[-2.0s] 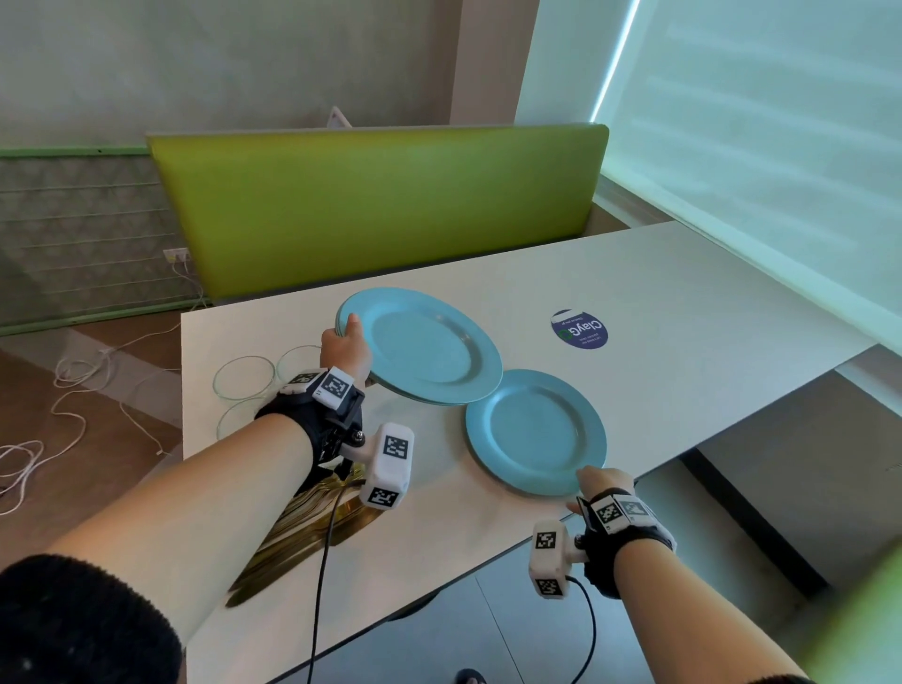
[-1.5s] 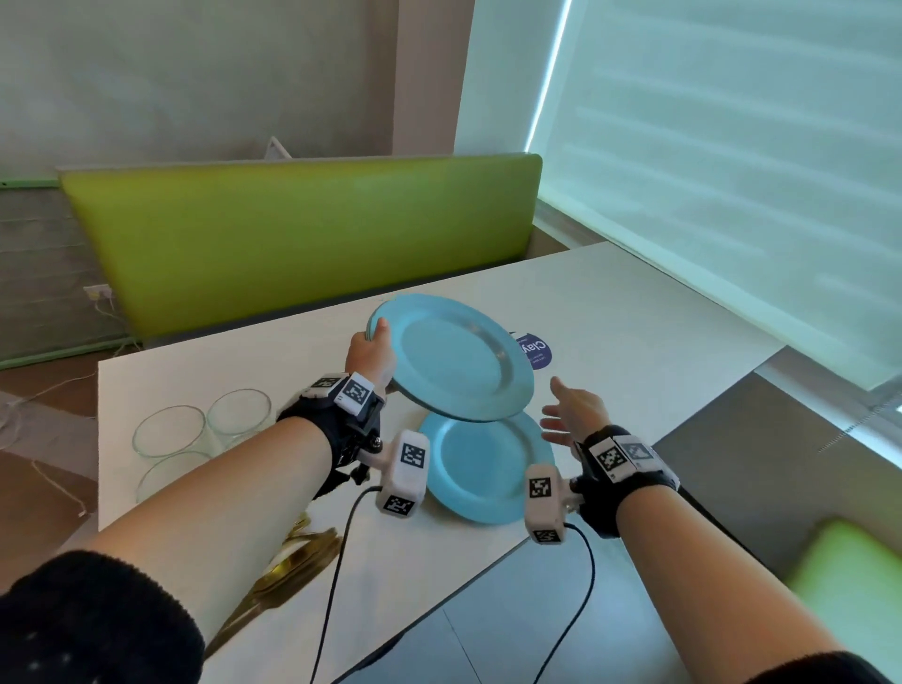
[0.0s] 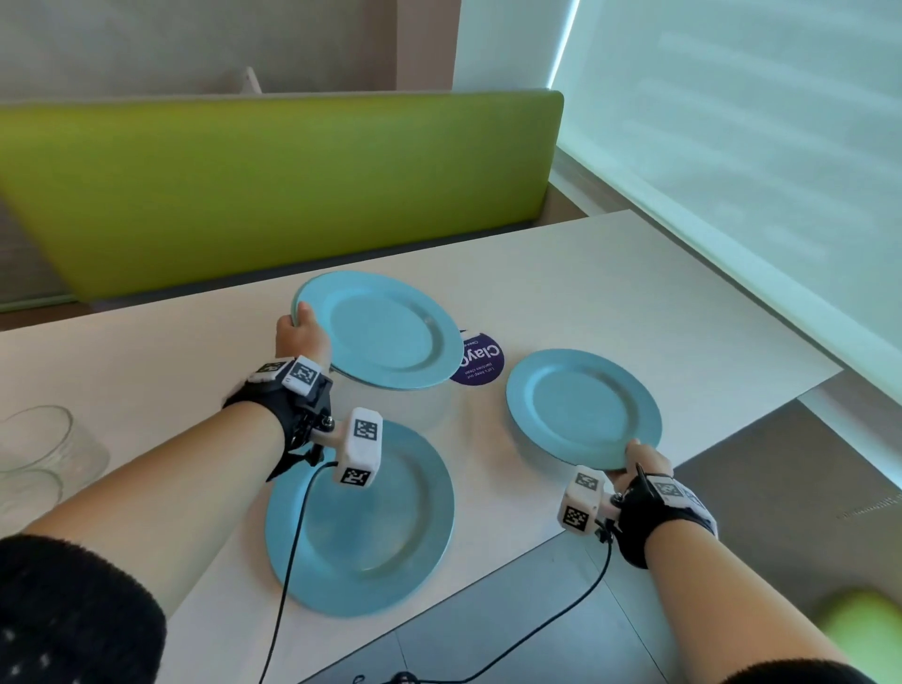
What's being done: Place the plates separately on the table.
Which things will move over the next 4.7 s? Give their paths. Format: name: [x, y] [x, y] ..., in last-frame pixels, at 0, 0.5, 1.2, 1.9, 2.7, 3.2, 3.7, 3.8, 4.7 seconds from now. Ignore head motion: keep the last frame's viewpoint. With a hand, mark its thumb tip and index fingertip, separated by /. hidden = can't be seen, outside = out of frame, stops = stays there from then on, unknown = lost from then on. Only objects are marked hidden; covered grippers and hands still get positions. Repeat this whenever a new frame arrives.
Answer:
blue plate: [584, 409] [582, 422] [576, 426] [577, 425] [561, 400] stops
blue plate: hidden hidden hidden hidden hidden hidden [306, 297] [305, 297] [332, 322]
blue plate: [378, 329] [402, 332] [421, 331] [413, 329] [381, 299] [324, 297] [218, 248] [214, 250] [150, 277]
left hand: [298, 303]/[299, 317] [323, 304]/[326, 319] [341, 299]/[345, 316] [331, 298]/[336, 315] [280, 265]/[296, 289] [208, 254]/[239, 280] [188, 266]/[220, 277] [184, 267]/[216, 278] [54, 287]/[77, 298]
right hand: [621, 450]/[612, 448] [617, 462]/[617, 463] [598, 480]/[597, 477] [591, 489]/[605, 489] [512, 343]/[521, 352] [397, 300]/[400, 313] [370, 302]/[377, 304] [369, 303]/[370, 303] [377, 331]/[380, 334]

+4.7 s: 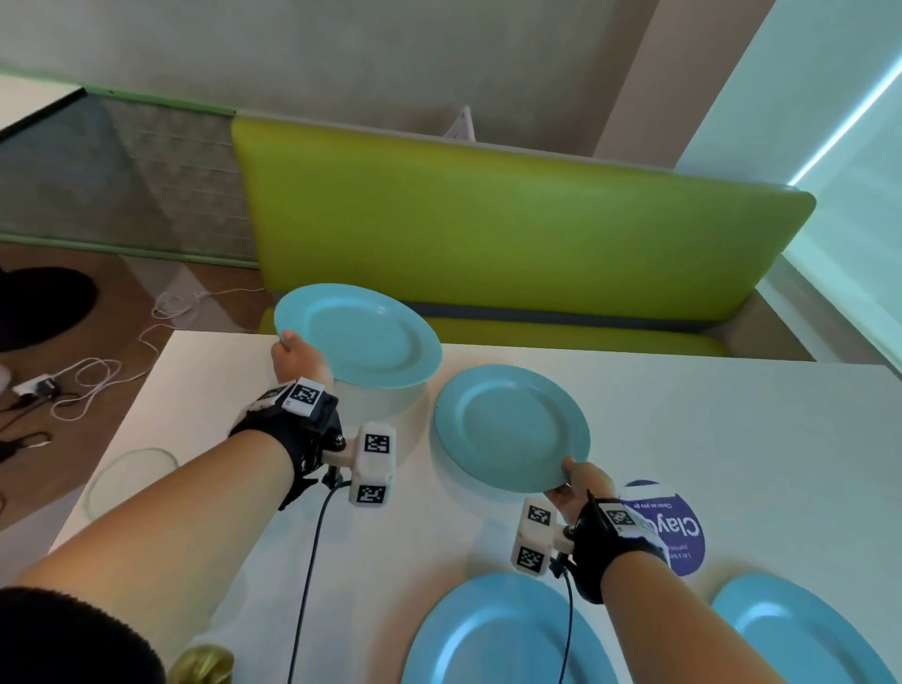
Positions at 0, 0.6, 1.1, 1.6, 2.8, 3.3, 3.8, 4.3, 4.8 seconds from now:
blue plate: [510, 427] [481, 419] [485, 418] [482, 406] stops
blue plate: [358, 336] [367, 332] [376, 335] [386, 344] hidden [700, 429] stops
left hand: [281, 333]/[290, 339] [290, 325]/[304, 330] [301, 327]/[314, 332] [310, 332]/[324, 336] [557, 392]/[547, 395] [549, 389]/[538, 390] stops
right hand: [560, 460]/[557, 457] [510, 457]/[516, 461] [513, 451]/[519, 456] [524, 449]/[531, 458] unknown

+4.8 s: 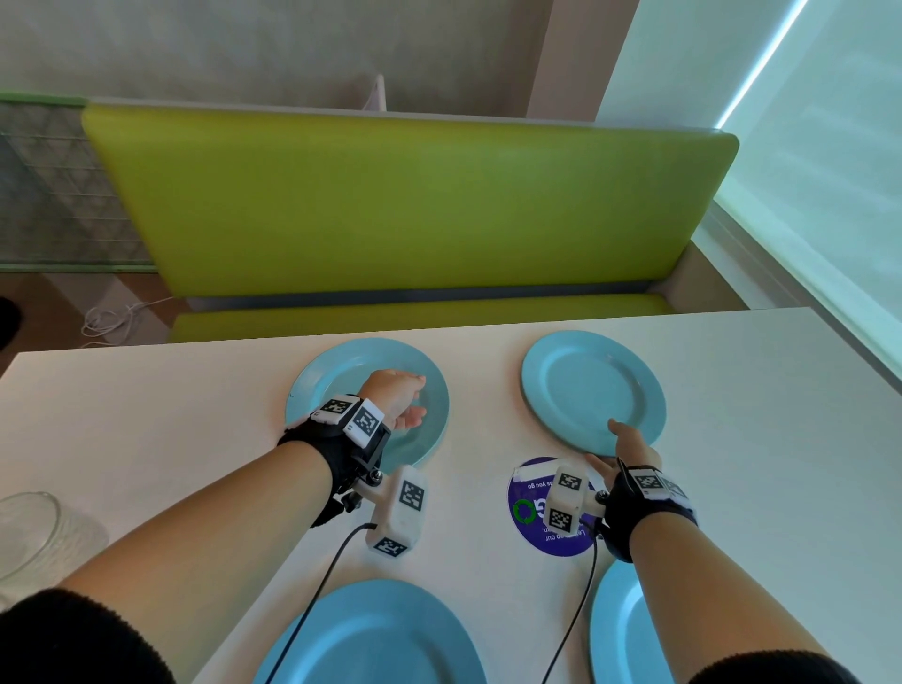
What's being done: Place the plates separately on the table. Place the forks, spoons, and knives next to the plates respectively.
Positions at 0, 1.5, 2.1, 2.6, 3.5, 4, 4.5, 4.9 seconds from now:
left hand: [422, 378]/[419, 382] [253, 572]/[236, 591] outside outside outside outside outside outside
right hand: [602, 423]/[612, 433] [427, 606]/[422, 627] outside outside outside outside outside outside

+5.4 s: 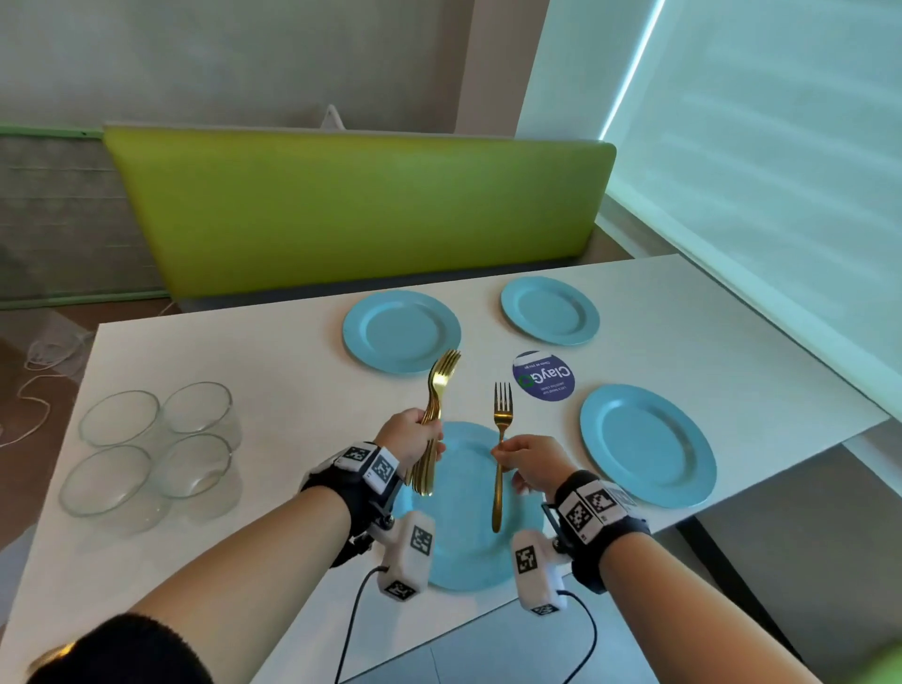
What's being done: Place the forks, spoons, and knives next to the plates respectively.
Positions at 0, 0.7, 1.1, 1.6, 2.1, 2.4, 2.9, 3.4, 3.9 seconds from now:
bunch of gold cutlery: [433, 419] [469, 383] [349, 397] [199, 451] [209, 449] [228, 450] [244, 445] [394, 420] [501, 360]
gold fork: [500, 451] [529, 452] [404, 496] [354, 530] [372, 528] [376, 528] [369, 469] stops
left hand: [437, 422]/[439, 428] [420, 404]/[426, 411] [354, 408]/[359, 412] [295, 439]/[297, 443] [313, 439]/[315, 444] [322, 442]/[324, 446] [333, 437]/[338, 442] [440, 439]/[440, 440] [480, 396]/[484, 401]
right hand: [495, 454]/[495, 458] [521, 453]/[526, 456] [402, 497]/[402, 501] [350, 531]/[362, 525] [367, 529]/[402, 509] [369, 530]/[405, 511] [371, 493]/[400, 480] [441, 423]/[444, 439] [551, 415]/[555, 427]

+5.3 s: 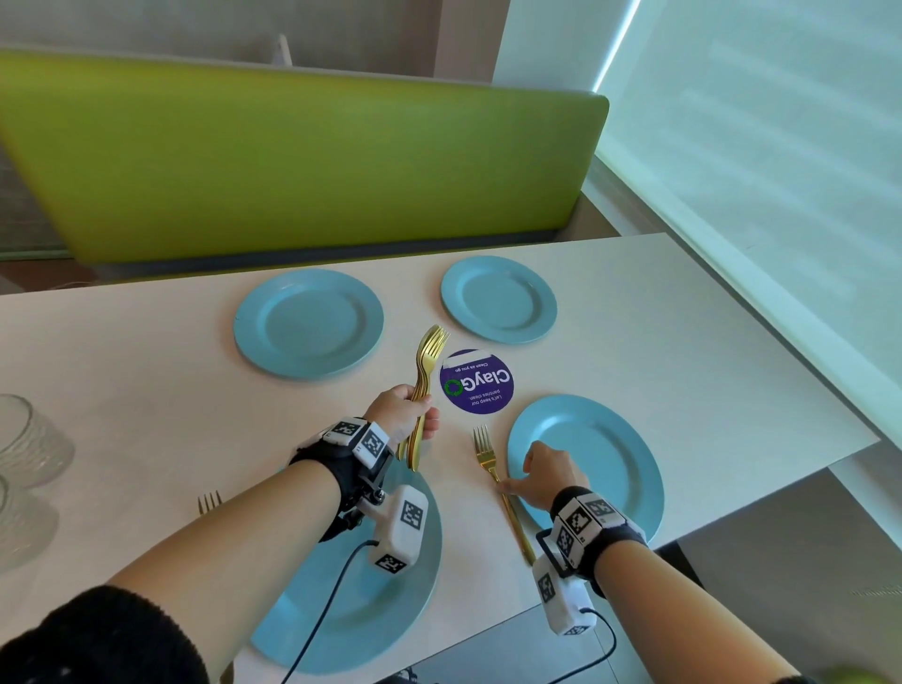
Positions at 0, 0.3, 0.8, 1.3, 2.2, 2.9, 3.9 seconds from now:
bunch of gold cutlery: [421, 392] [423, 394] [433, 392] [441, 400] [380, 380] [303, 279] [303, 283]
gold fork: [502, 491] [502, 490] [494, 462] stops
gold fork: hidden hidden hidden hidden [387, 410] [441, 306] [433, 301]
left hand: [430, 396]/[433, 402] [431, 397]/[434, 402] [442, 397]/[445, 403] [448, 415]/[449, 420] [386, 389]/[384, 406] [308, 284]/[312, 298] [304, 289]/[311, 294]
right hand: [498, 480]/[527, 464] [499, 481]/[528, 462] [487, 466]/[510, 450] [458, 410]/[459, 422] [401, 395]/[399, 400] [450, 303]/[456, 318] [437, 306]/[453, 305]

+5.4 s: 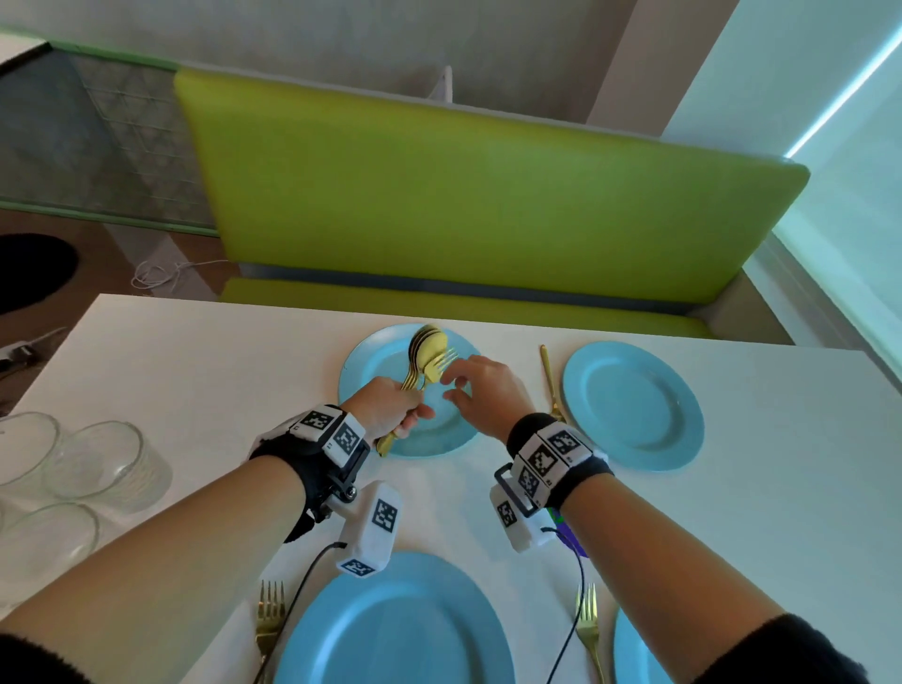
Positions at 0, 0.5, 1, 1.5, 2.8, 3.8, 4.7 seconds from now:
bunch of gold cutlery: [411, 378] [300, 408] [189, 344] [207, 335] [213, 343] [369, 478] [385, 545]
gold fork: hidden [299, 439] [308, 422] [317, 411] [326, 382] stops
gold spoon: hidden hidden hidden hidden hidden [393, 500] outside
left hand: [417, 397]/[419, 403] [290, 422]/[290, 434] [188, 358]/[198, 369] [209, 343]/[209, 355] [212, 350]/[214, 359] [374, 504]/[376, 516] [383, 553]/[387, 577]
right hand: [445, 389]/[442, 380] [301, 430]/[306, 425] [305, 419]/[319, 425] [326, 404]/[335, 413] [324, 372]/[360, 380] [376, 504]/[366, 523] outside

